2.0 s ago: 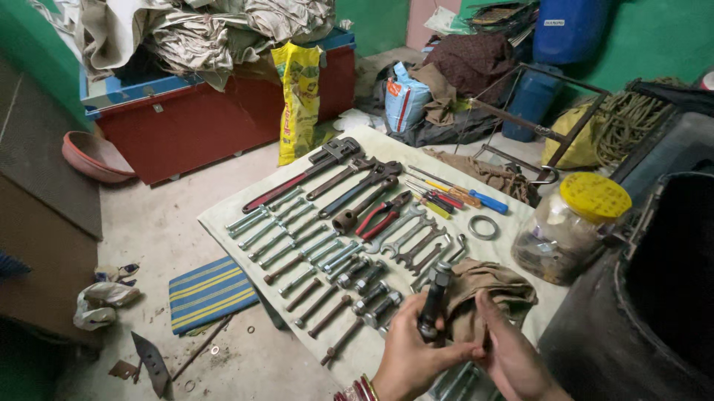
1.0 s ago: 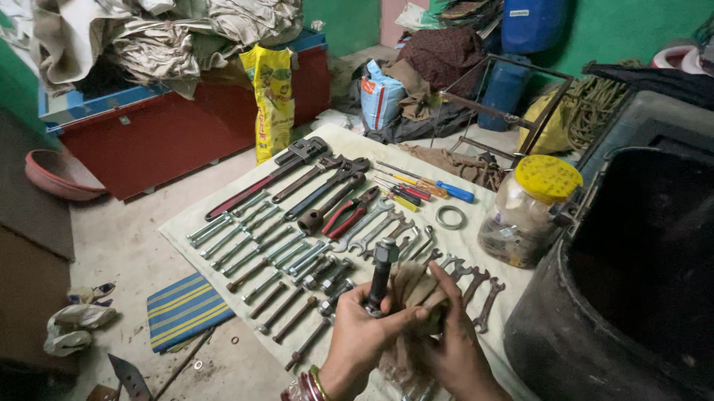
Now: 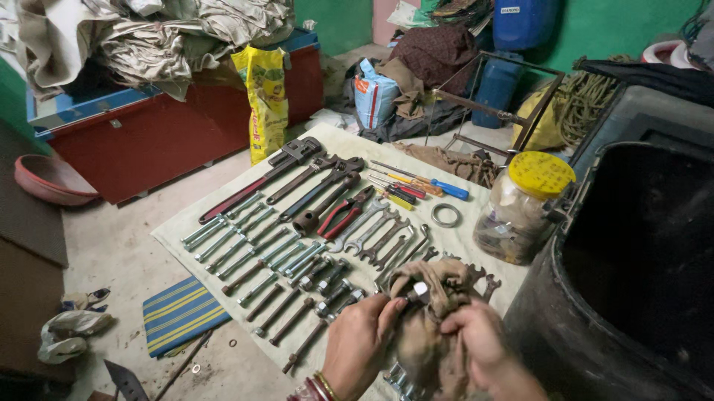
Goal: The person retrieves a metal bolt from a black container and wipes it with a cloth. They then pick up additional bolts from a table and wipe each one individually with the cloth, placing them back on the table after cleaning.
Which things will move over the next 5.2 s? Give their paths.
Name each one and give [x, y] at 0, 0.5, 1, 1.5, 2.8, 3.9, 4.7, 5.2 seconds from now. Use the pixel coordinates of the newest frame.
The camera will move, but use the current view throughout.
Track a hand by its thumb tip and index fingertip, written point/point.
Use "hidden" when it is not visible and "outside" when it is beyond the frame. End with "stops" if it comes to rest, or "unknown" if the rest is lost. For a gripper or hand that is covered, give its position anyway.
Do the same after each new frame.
large dark bolt with silver nut: [408, 303] [391, 289] [376, 273] [419, 297] [426, 292] [365, 243] [352, 274] [367, 272]
brown wiping cloth: [433, 317] [431, 294] [453, 310] [454, 286] [471, 283] [388, 275] [392, 293] [408, 311]
left hand: [400, 301]/[386, 322] [379, 278]/[382, 317] [356, 264]/[379, 303] [409, 294]/[411, 325] [425, 314]/[425, 305] [373, 265]/[385, 253] [344, 255]/[350, 278] [343, 271]/[346, 262]
right hand: [446, 319]/[441, 307] [448, 320]/[441, 276] [506, 287]/[474, 282] [439, 274]/[455, 244] [456, 263]/[466, 243] [378, 286]/[386, 248] [376, 308]/[383, 273] [411, 267]/[392, 273]

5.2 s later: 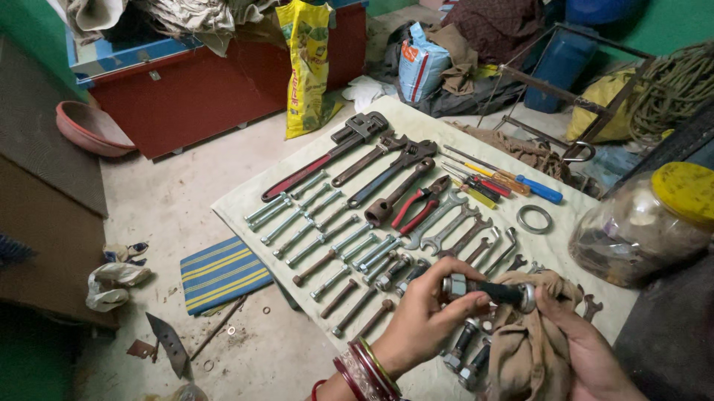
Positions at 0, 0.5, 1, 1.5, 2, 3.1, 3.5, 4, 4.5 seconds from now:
large dark bolt with silver nut: [491, 292] [482, 276] [497, 288] [518, 292] [515, 283] [541, 304] [568, 309] [589, 324] [627, 369]
brown wiping cloth: [531, 340] [579, 296] [542, 297] [551, 305] [549, 296] [582, 311] [612, 325] [640, 336] [645, 376]
left hand: [482, 295]/[480, 282] [477, 289]/[467, 272] [496, 287]/[495, 284] [524, 311]/[511, 290] [517, 296]/[502, 281] [540, 326]/[523, 313] [545, 329]/[521, 279] [576, 354]/[545, 291] outside/[639, 369]
right hand: [541, 289]/[504, 289] [635, 280]/[612, 261] [520, 293]/[545, 256] [536, 266]/[522, 252] [543, 273]/[541, 256] [565, 294]/[568, 266] [604, 302]/[616, 279] [622, 316]/[643, 290] [647, 346]/[646, 320]

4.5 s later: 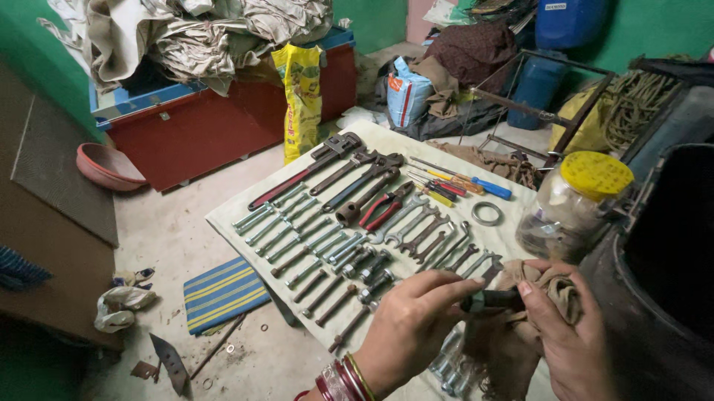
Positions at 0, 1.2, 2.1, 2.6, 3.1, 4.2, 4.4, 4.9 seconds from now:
large dark bolt with silver nut: [499, 300] [525, 298] [519, 297] [511, 303] [485, 283] [485, 287] [496, 296] [479, 283]
brown wiping cloth: [530, 314] [564, 303] [566, 303] [542, 322] [535, 305] [542, 321] stops
left hand: [464, 316]/[479, 284] [504, 320]/[490, 272] [519, 324]/[509, 290] [504, 317]/[502, 297] [481, 296]/[480, 283] [483, 300]/[481, 289] [487, 305]/[482, 290] [475, 297]/[473, 285]
right hand: [528, 289]/[531, 270] [553, 283]/[563, 260] [545, 278]/[560, 255] [558, 274]/[534, 262] [531, 292]/[537, 272] [542, 294]/[537, 280] [543, 287]/[535, 274] [537, 292]/[533, 280]

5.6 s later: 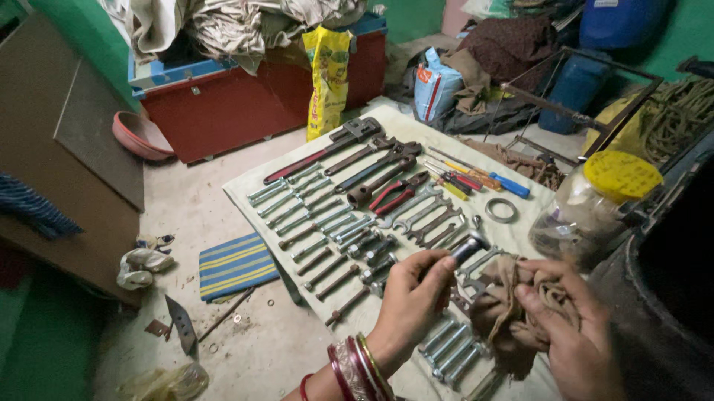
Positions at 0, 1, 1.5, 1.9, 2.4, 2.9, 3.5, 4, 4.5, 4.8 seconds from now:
large dark bolt with silver nut: [457, 256] [480, 274] [493, 274] [488, 277] [458, 254] [442, 250] [443, 259] [408, 223] [408, 219] [417, 222]
brown wiping cloth: [522, 309] [515, 296] [534, 278] [521, 290] [527, 278] [481, 286] [487, 270] [449, 252] [447, 229] [448, 264]
left hand: [452, 263]/[460, 266] [483, 292]/[464, 282] [489, 267]/[492, 267] [494, 294]/[476, 281] [460, 260]/[469, 249] [451, 252]/[457, 243] [435, 244]/[438, 267] [394, 217]/[392, 211] [396, 204]/[399, 213] [395, 211]/[391, 206]
right hand: [524, 291]/[521, 271] [500, 265]/[495, 249] [520, 271]/[532, 242] [513, 262]/[509, 249] [553, 252]/[547, 234] [465, 295]/[472, 252] [483, 286]/[469, 250] [447, 219]/[446, 208] [435, 237]/[442, 208] [459, 222]/[450, 218]

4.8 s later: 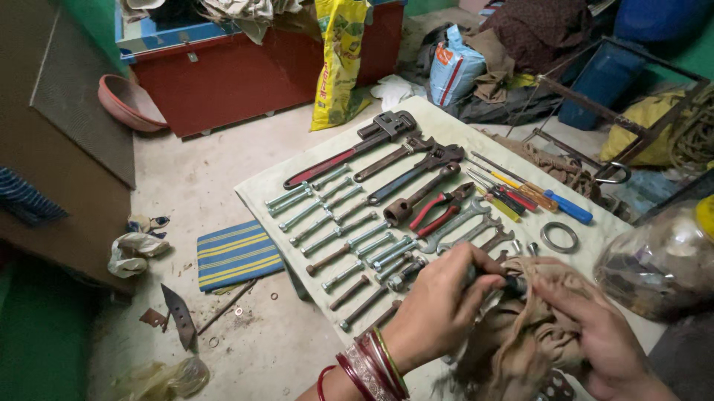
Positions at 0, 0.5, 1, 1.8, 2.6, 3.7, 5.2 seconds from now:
large dark bolt with silver nut: [504, 283] [511, 268] [503, 277] [490, 292] [481, 286] [473, 285] [487, 288]
brown wiping cloth: [529, 329] [558, 297] [546, 309] [551, 319] [540, 308] [571, 324] [516, 319]
left hand: [498, 283]/[487, 274] [492, 256]/[495, 272] [484, 263]/[475, 263] [474, 251]/[472, 289] [467, 255]/[461, 280] [454, 260]/[451, 298] [489, 265]/[478, 278]
right hand: [549, 280]/[529, 268] [551, 292]/[566, 259] [549, 281]/[550, 259] [520, 317]/[537, 287] [520, 311]/[524, 282] [562, 333]/[580, 297] [511, 313]/[511, 268]

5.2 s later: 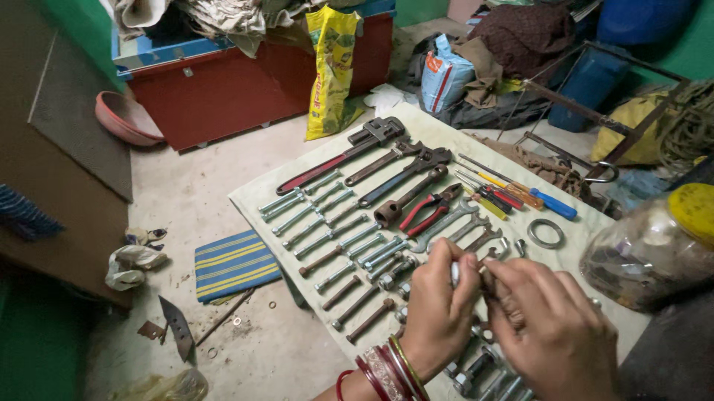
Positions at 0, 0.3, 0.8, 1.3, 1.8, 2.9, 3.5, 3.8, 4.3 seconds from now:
large dark bolt with silver nut: [473, 277] [491, 293] [484, 276] [496, 297] [510, 310] [586, 400] [591, 385] [599, 396] [586, 385]
brown wiping cloth: [502, 306] [525, 325] [522, 304] [523, 334] [524, 356] outside outside outside outside
left hand: [474, 254]/[465, 267] [494, 270]/[480, 276] [488, 270]/[470, 258] [495, 299]/[498, 273] [501, 309]/[496, 293] outside/[595, 398] outside/[591, 380] outside/[599, 400] outside/[589, 396]
right hand: [498, 300]/[496, 257] [511, 317]/[499, 284] [506, 305]/[513, 272] [509, 322]/[514, 298] [546, 332]/[529, 307] outside/[616, 376] outside/[621, 365] [639, 371]/[593, 365] [614, 362]/[581, 356]

